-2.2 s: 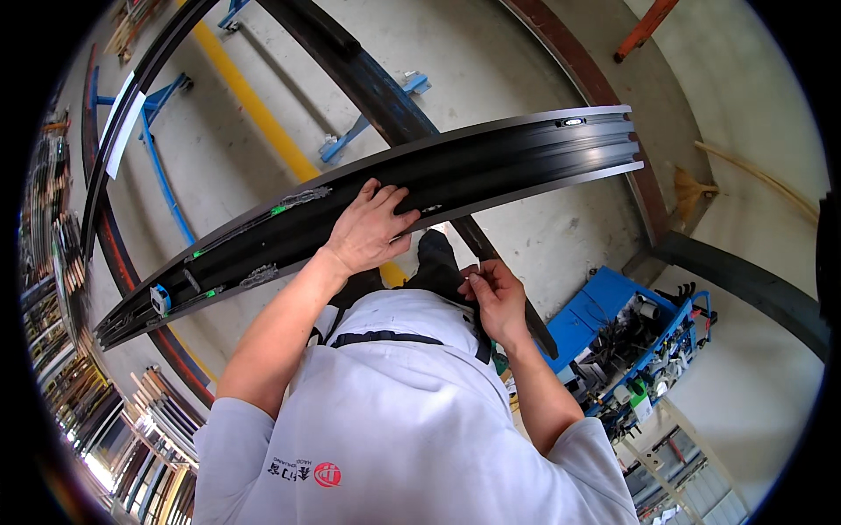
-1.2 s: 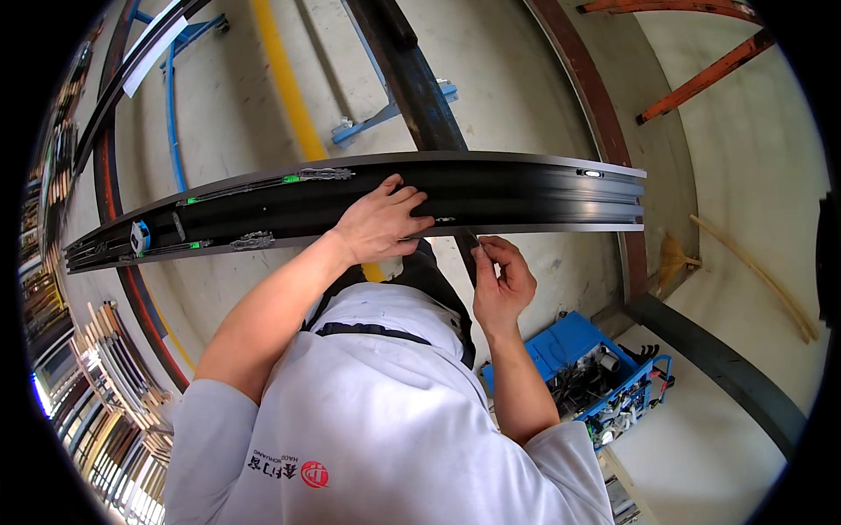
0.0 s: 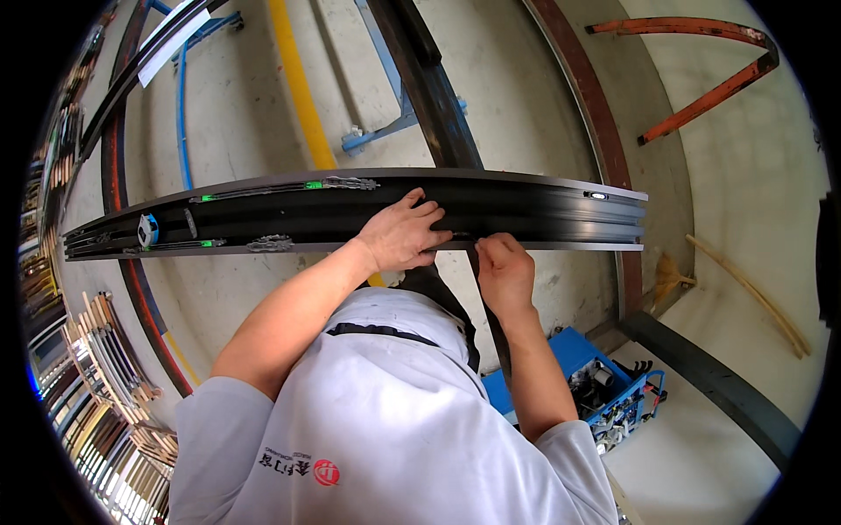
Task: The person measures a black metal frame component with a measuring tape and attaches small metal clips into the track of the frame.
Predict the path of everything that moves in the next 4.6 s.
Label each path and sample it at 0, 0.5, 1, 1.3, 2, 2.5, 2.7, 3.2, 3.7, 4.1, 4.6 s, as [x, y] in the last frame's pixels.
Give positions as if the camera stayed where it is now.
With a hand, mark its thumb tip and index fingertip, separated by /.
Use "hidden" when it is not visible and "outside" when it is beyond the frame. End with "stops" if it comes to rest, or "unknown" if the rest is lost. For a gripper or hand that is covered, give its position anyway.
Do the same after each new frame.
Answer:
right hand: [482, 245]/[483, 244] [483, 243]/[475, 240] [477, 240]/[476, 244] [492, 234]/[484, 234] [480, 224]/[480, 231] [479, 225]/[479, 233] [486, 231]/[484, 239] [489, 221]/[480, 233] [477, 237]/[476, 234] [480, 220]/[485, 212] [483, 239]/[492, 232]

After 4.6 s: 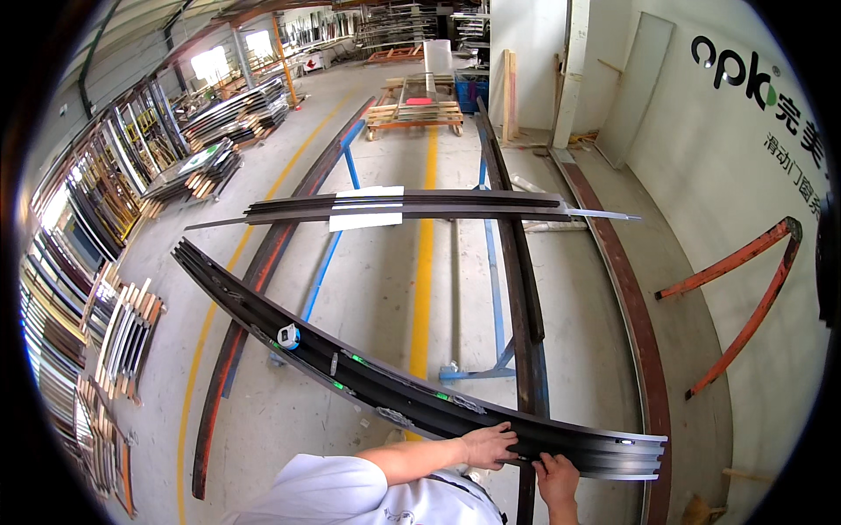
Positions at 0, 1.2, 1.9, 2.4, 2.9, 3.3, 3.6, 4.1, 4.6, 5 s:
grey metal roller carriage: [396, 416] [396, 416] [396, 416] [403, 417] [448, 438] [439, 433] stops
left hand: [497, 468]/[512, 457] [449, 428]/[455, 419] [378, 407]/[380, 397] [391, 423]/[397, 413] [437, 442]/[442, 434] [419, 434]/[426, 422] [367, 405]/[370, 394] [336, 389]/[335, 377] [340, 369]/[327, 359] [346, 370]/[333, 361]

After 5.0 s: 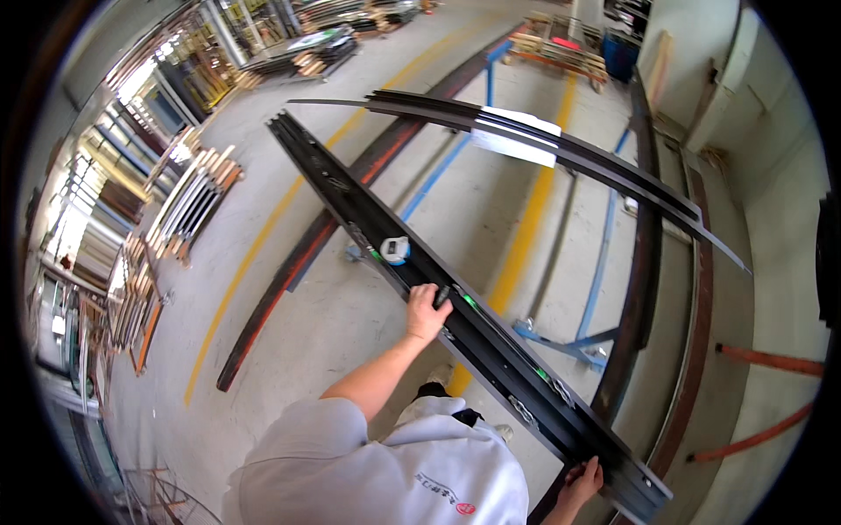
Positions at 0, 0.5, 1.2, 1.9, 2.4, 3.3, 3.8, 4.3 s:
small dark metal clip: [442, 297] [427, 288] [424, 286] [423, 286] [427, 287] [463, 299] [471, 314] [470, 312]
left hand: [446, 301]/[434, 287] [426, 288]/[417, 274] [422, 287]/[415, 272] [422, 287]/[415, 273] [423, 290]/[417, 275] [454, 302]/[458, 293] [458, 311]/[469, 302] [350, 240]/[357, 230]
right hand: [592, 460]/[584, 463] [587, 457]/[579, 459] [581, 453]/[575, 453] [572, 464]/[574, 454] [573, 466]/[573, 459] [556, 440]/[563, 424] [520, 412]/[526, 408] [621, 494]/[621, 492]

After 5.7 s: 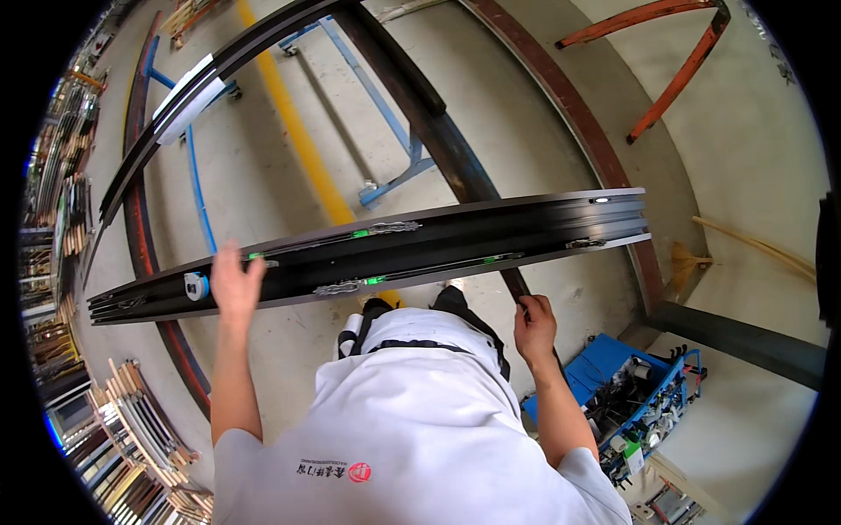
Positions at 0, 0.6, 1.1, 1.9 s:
blue and silver tape measure: [196, 285] [191, 286] [357, 329] [395, 342]
small hex key: [523, 306] [507, 315] hidden hidden
left hand: [262, 263]/[240, 247] [204, 283]/[189, 287] [357, 355]/[349, 301] [391, 345]/[409, 303]
right hand: [520, 307]/[522, 299] [504, 311]/[503, 305] [369, 358]/[372, 297] [402, 356]/[408, 321]

